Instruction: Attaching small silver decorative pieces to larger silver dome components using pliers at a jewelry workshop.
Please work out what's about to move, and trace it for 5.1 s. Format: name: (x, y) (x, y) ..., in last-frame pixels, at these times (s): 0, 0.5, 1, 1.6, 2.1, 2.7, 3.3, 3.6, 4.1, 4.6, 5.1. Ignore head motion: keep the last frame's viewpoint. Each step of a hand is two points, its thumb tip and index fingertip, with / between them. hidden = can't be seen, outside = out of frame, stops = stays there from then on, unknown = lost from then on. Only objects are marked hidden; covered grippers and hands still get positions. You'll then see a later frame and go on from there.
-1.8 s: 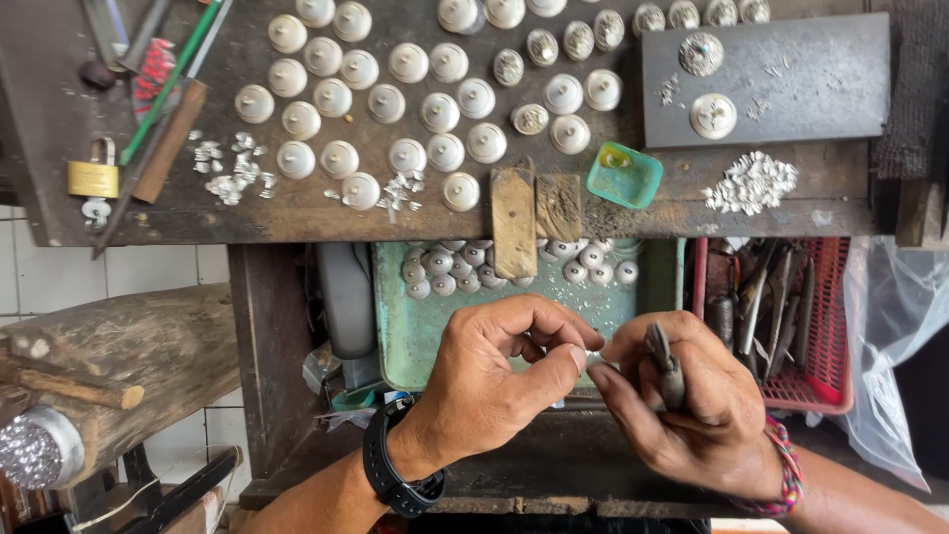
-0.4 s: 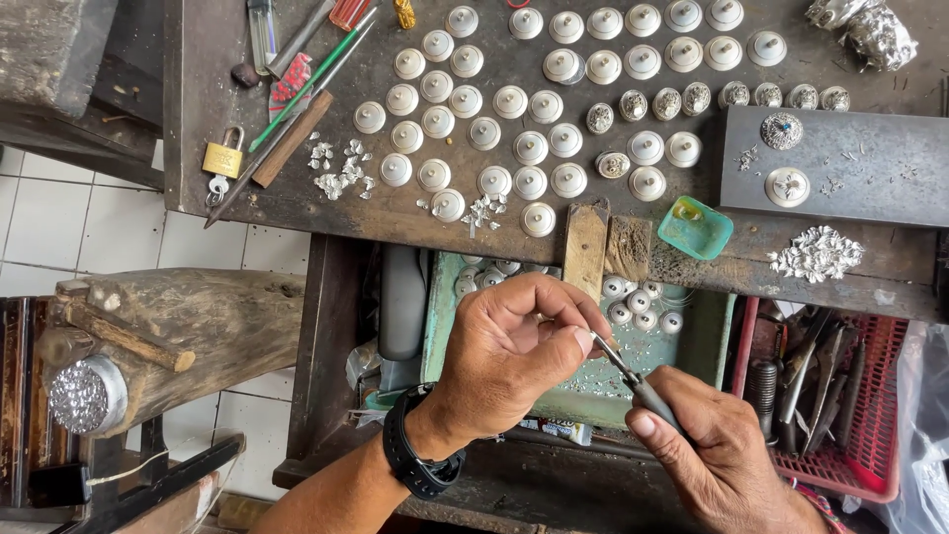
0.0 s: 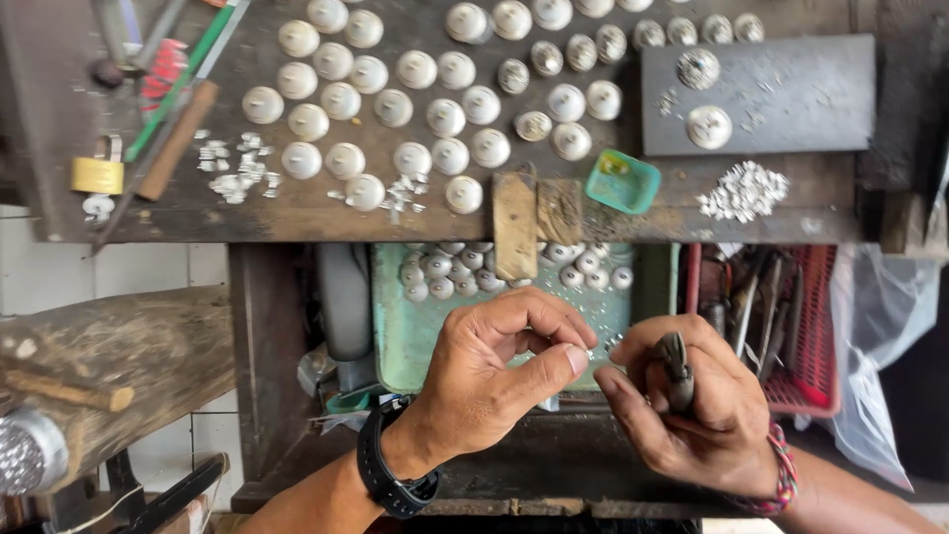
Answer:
grey-handled metal snips: (678, 374) (671, 363) (661, 338) (580, 365) (574, 362) (575, 364) (691, 379) (687, 380) (693, 385) (582, 368) (578, 366)
tiny silver leaf piece: (590, 355) (602, 358) (604, 364) (526, 325) (517, 320) (517, 325) (602, 365) (611, 363) (602, 371) (526, 329) (527, 328)
left hand: (582, 353)/(580, 356) (593, 360)/(593, 365) (590, 364)/(593, 363) (523, 328)/(518, 337) (514, 326)/(506, 333) (517, 326)/(506, 338) (591, 368)/(590, 370) (603, 365)/(603, 365) (593, 367)/(591, 374) (519, 327)/(516, 335) (517, 326)/(514, 338)
right hand: (605, 375)/(659, 388) (614, 370)/(662, 380) (614, 364)/(636, 378) (585, 401)/(559, 397) (577, 397)/(556, 398) (576, 399)/(566, 402) (614, 381)/(665, 391) (626, 376)/(668, 352) (617, 379)/(675, 394) (585, 408)/(561, 404) (580, 405)/(557, 396)

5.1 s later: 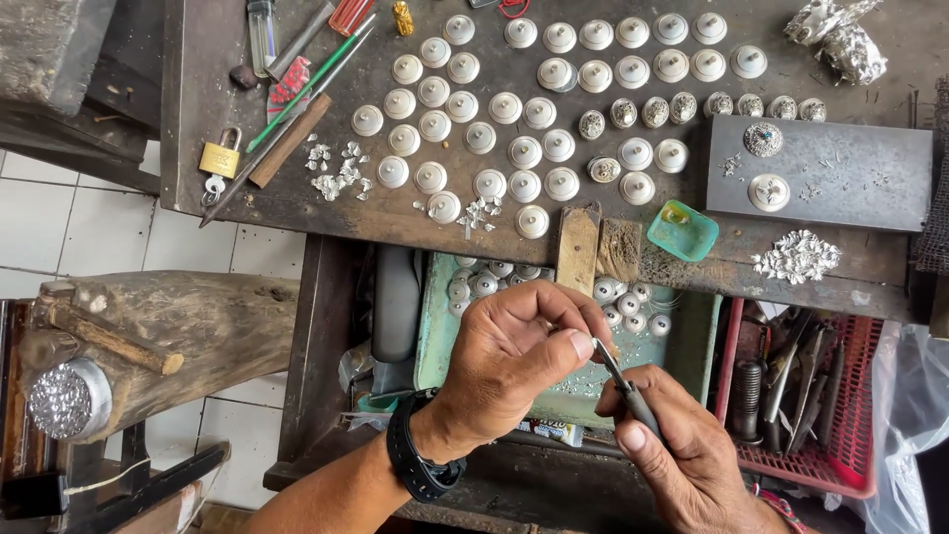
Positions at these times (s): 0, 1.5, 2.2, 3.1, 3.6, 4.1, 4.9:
grey-handled metal snips: (627, 392) (705, 486) (721, 473) (684, 378) (664, 381) (656, 372) (645, 361)
left hand: (586, 340)/(581, 350) (818, 303)/(827, 309) (896, 271)/(910, 270) (488, 486)/(484, 486) (484, 477)/(479, 482) (494, 451)/(491, 461) (454, 474)/(461, 458)
right hand: (629, 426)/(601, 419) (755, 527)/(744, 493) (772, 515)/(757, 481) (673, 417)/(706, 426) (661, 415)/(693, 422) (665, 412)/(693, 414) (647, 389)/(686, 394)

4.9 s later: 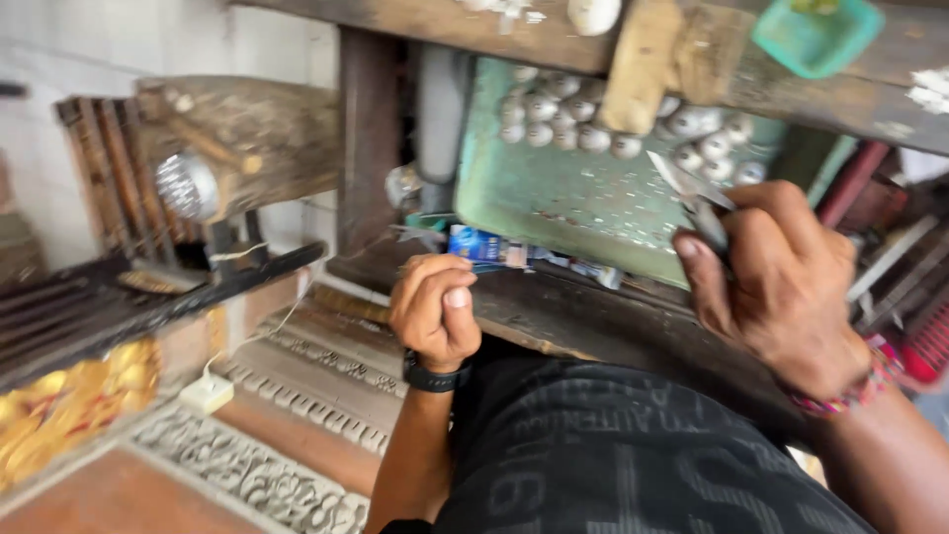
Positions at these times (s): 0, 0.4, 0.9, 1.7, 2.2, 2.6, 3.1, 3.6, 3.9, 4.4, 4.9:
grey-handled metal snips: (700, 208) (735, 205) (796, 227) (714, 239) (704, 240) (713, 223) (712, 222) (706, 213) (776, 225) (768, 277) (869, 234)
left hand: (454, 290)/(471, 279) (427, 310)/(439, 318) (427, 307)/(430, 318) (447, 285)/(441, 307) outside outside outside outside (602, 66)/(620, 68) (706, 200)/(715, 217) (720, 227)/(773, 183)
right hand: (690, 240)/(739, 253) (705, 246)/(750, 240) (749, 237)/(771, 237) (693, 257)/(738, 260) (692, 250)/(719, 254) (697, 231)/(717, 230) (693, 230)/(719, 231) (694, 225)/(716, 230) (708, 228)/(772, 246) (743, 240)/(785, 284) (835, 204)/(878, 252)

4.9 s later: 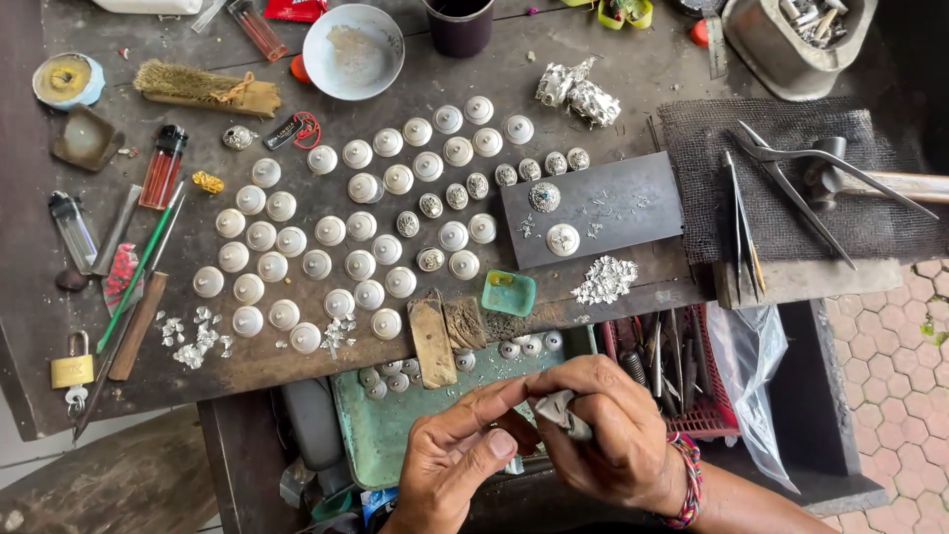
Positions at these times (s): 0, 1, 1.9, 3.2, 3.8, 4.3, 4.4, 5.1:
grey-handled metal snips: (564, 415) (548, 443) (546, 445) (465, 443) (465, 441) (470, 439) (475, 438) (531, 388)
tiny silver leaf piece: (501, 430) (503, 433) (500, 433) (392, 424) (397, 420) (398, 421) (398, 421) (454, 427)
left hand: (506, 437)/(522, 389) (502, 428)/(507, 425) (496, 429)/(502, 429) (387, 429)/(382, 437) (393, 422)/(384, 433) (395, 421)/(385, 433) (394, 421)/(385, 433) (464, 444)/(452, 458)
right hand: (540, 407)/(574, 423) (513, 439)/(548, 453) (504, 441)/(543, 453) (464, 479)/(461, 473) (463, 476)/(466, 473) (467, 471)/(476, 472) (472, 469)/(482, 471) (498, 418)/(532, 437)

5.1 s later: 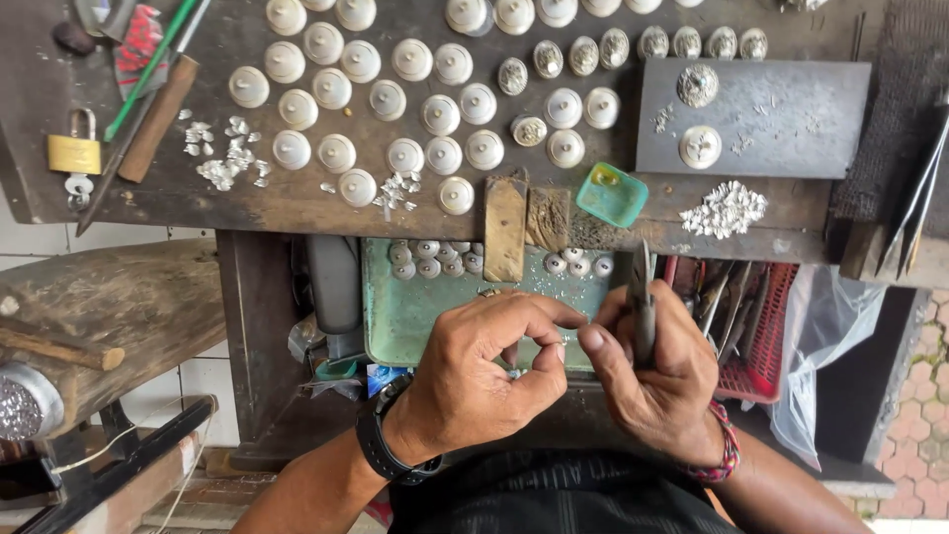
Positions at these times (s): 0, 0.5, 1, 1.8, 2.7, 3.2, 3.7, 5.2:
grey-handled metal snips: (642, 304) (660, 339) (654, 370) (549, 348) (559, 346) (657, 381) (661, 353) (547, 351)
tiny silver leaf piece: (546, 325) (579, 338) (574, 346) (488, 312) (492, 313) (577, 353) (582, 354) (491, 314)
left hand: (552, 347)/(542, 358) (561, 343)/(558, 352) (561, 341)/(563, 349) (484, 315)/(477, 320) (486, 316)/(479, 325) (566, 353)/(562, 359) (574, 355)/(570, 355) (491, 321)/(482, 330)
right hand: (593, 327)/(624, 357) (590, 339)/(637, 372) (581, 357)/(634, 383) (550, 381)/(542, 391) (557, 378)/(577, 395) (585, 369)/(650, 364) (597, 356)/(639, 374) (546, 383)/(538, 390)

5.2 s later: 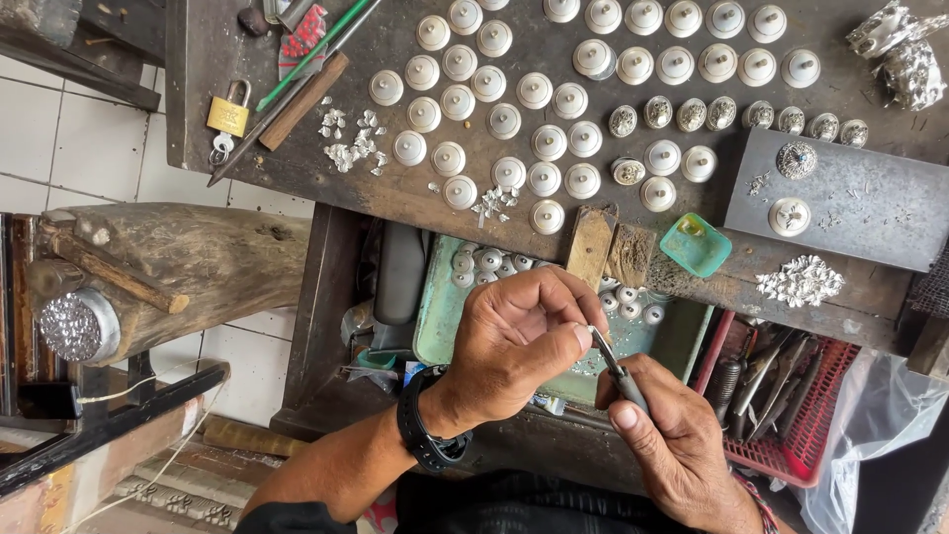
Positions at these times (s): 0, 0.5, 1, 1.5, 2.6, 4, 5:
grey-handled metal snips: (621, 377) (667, 386) (740, 417) (733, 427) (618, 384) (622, 385) (722, 414)
tiny silver leaf piece: (590, 328) (605, 338) (659, 391) (647, 389) (595, 335) (598, 335) (628, 370)
left hand: (589, 334)/(578, 341) (600, 343)/(594, 349) (651, 386)/(648, 386) (636, 381)/(636, 390) (591, 337)/(584, 343) (593, 337)/(587, 344) (622, 369)/(616, 376)
right hand: (620, 405)/(602, 413) (639, 413)/(639, 415) (670, 397)/(709, 425) (653, 399)/(698, 434) (614, 418)/(592, 417) (617, 414)/(602, 422) (650, 411)/(685, 446)

